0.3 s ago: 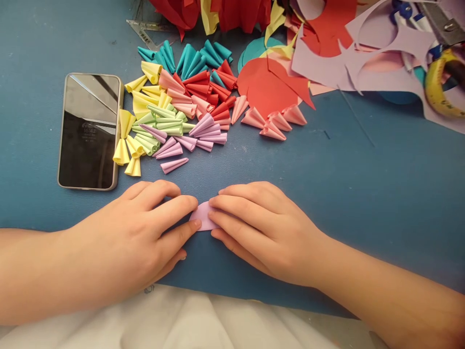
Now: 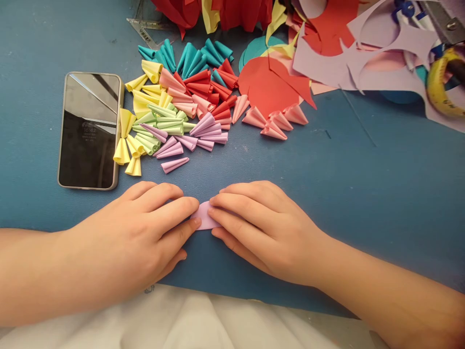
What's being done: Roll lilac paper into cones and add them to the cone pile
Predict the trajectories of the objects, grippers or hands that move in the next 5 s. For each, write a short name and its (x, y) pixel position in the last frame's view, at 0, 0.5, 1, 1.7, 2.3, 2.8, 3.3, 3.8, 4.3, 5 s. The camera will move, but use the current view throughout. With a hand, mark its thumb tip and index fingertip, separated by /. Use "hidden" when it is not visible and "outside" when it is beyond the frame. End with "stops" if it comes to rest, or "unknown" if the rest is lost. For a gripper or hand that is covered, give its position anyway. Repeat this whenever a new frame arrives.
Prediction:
lilac paper circle: (205, 216) (205, 216) (205, 218) (211, 215) (218, 214) (216, 213) (215, 213) (217, 213) (212, 218) (219, 226)
left hand: (188, 241)/(199, 222) (185, 240)/(196, 222) (185, 242)/(195, 221) (190, 245)/(186, 230) (188, 244)/(193, 223) (176, 245)/(199, 228) (183, 251)/(182, 232) (189, 234)/(184, 225) (189, 226)/(205, 214) (182, 233)/(203, 246)
right hand: (217, 223)/(215, 217) (216, 224)/(213, 215) (216, 221)/(206, 209) (220, 237)/(200, 224) (229, 240)/(244, 249) (231, 234)/(230, 237) (223, 237)/(244, 236) (220, 225)/(225, 197) (225, 227)/(222, 202) (226, 225)/(226, 204)

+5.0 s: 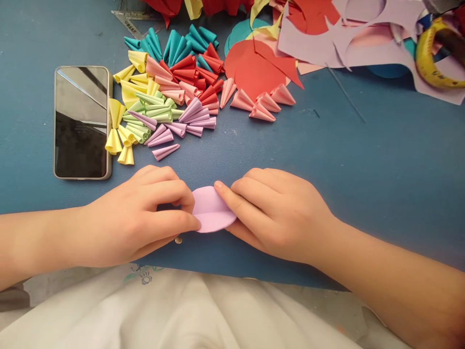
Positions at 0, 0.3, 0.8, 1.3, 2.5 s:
lilac paper circle: (211, 209) (198, 237) (215, 227) (202, 206) (203, 205)
left hand: (176, 218)/(197, 229) (173, 213)/(185, 229) (198, 241)/(204, 237) (195, 191)/(197, 186) (193, 192)/(208, 171)
right hand: (218, 209)/(218, 189) (245, 284)/(212, 178) (227, 221)/(201, 204) (230, 220)/(201, 223) (214, 244)/(193, 225)

